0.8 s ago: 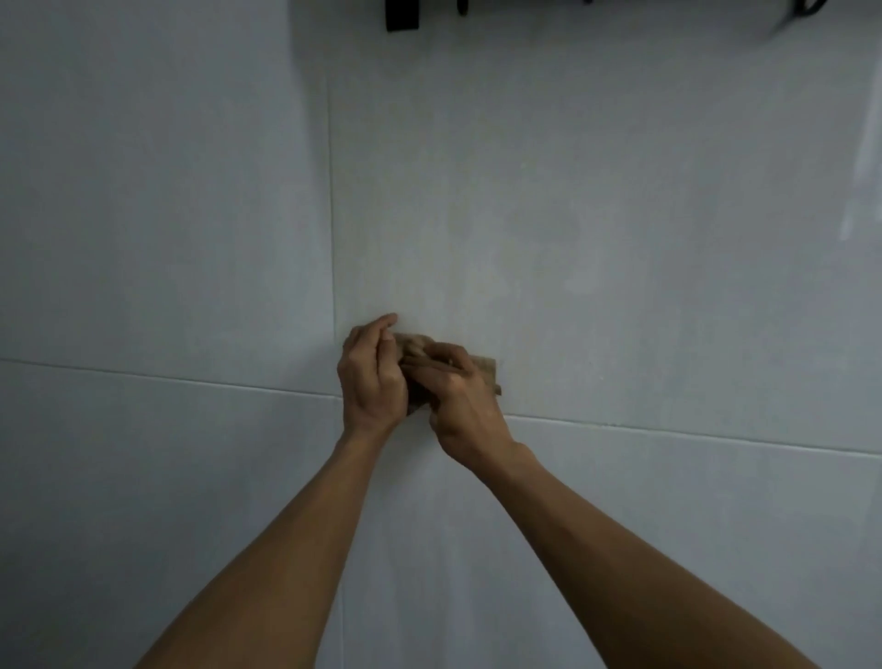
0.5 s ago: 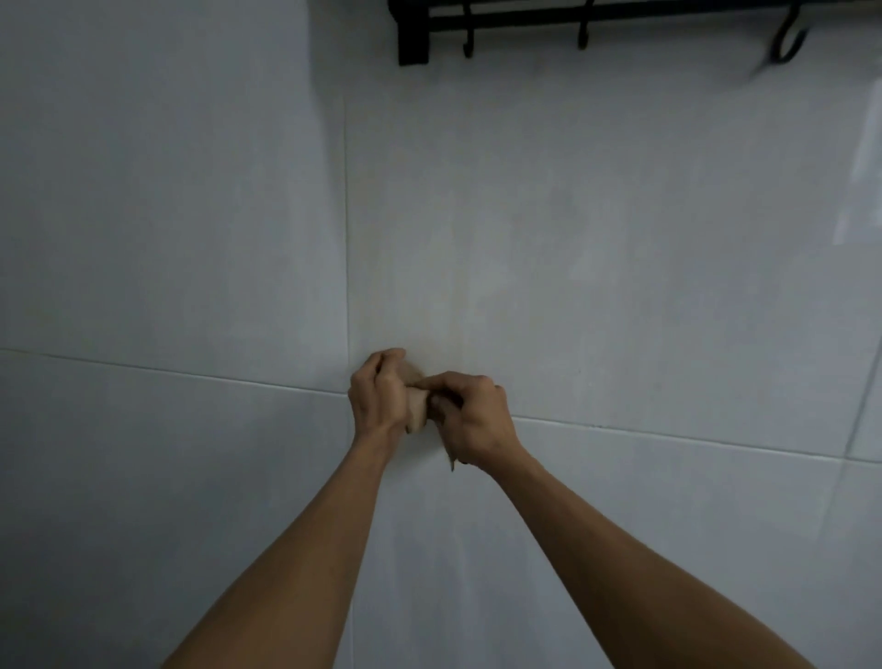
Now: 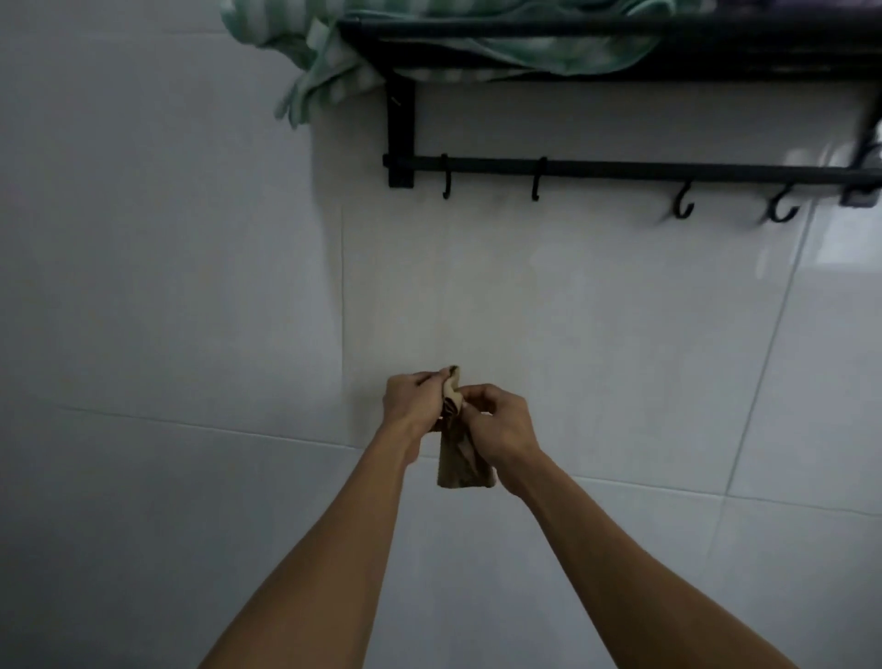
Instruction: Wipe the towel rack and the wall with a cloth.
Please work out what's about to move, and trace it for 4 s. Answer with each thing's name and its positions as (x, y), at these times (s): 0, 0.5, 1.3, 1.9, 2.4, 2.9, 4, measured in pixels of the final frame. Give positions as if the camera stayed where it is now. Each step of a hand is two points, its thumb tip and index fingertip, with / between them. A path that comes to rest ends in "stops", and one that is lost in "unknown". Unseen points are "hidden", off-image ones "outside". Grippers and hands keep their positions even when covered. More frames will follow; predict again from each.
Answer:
brown cloth: (462, 441) (573, 501) hidden outside outside outside outside
left hand: (455, 370)/(459, 382) (561, 436)/(571, 443) unknown
right hand: (468, 405)/(455, 397) (599, 471)/(586, 465) unknown

